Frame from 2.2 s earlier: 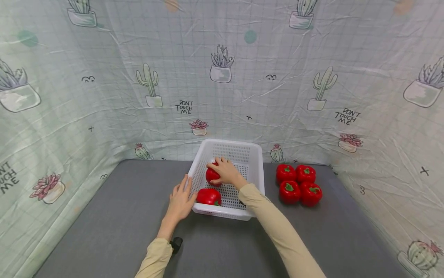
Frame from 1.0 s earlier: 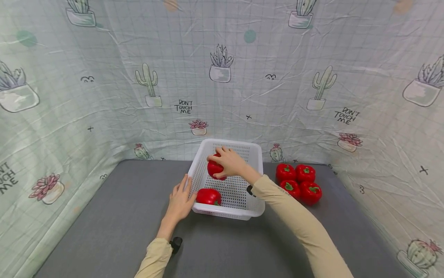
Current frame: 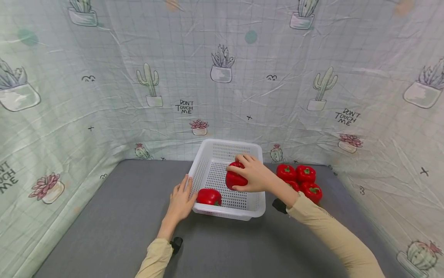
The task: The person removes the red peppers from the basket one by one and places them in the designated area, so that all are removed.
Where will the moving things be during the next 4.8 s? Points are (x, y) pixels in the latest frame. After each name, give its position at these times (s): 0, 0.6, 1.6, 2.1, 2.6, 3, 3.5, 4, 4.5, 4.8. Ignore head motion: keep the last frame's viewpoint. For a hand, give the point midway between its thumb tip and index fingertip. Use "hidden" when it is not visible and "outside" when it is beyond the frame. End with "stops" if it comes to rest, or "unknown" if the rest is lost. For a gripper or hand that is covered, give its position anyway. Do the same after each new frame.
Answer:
red bell pepper: (236, 176) (251, 185) (277, 193) (290, 200) (295, 203) (296, 206) (295, 207) (296, 208) stops
right hand: (229, 180) (243, 189) (270, 196) (283, 202) (289, 206) (290, 208) (288, 211) stops

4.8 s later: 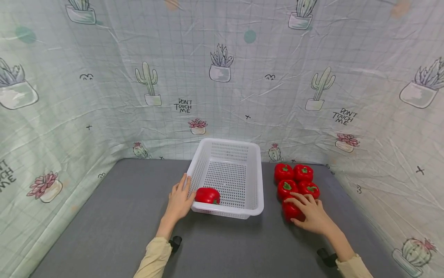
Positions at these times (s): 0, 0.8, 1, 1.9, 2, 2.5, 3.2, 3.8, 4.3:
right hand: (287, 213) (282, 206) (275, 203) (241, 192) (235, 192) (217, 189) (204, 191) stops

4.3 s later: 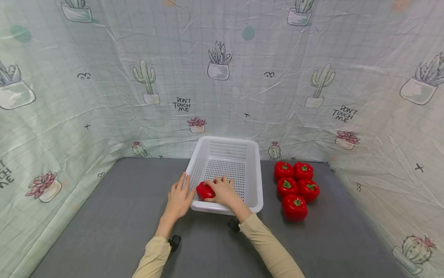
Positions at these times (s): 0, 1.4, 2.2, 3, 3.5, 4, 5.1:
red bell pepper: (207, 192) (214, 185) (223, 185) (244, 185) (254, 186) (270, 189) (310, 196)
right hand: (203, 193) (207, 188) (216, 187) (238, 189) (248, 190) (265, 190) (305, 194)

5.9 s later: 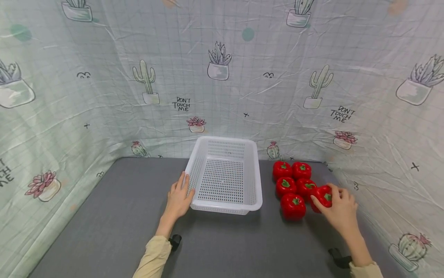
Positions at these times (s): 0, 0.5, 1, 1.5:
red bell pepper: (323, 198) (318, 202) (316, 205) hidden
right hand: (320, 192) (316, 195) (314, 199) unknown

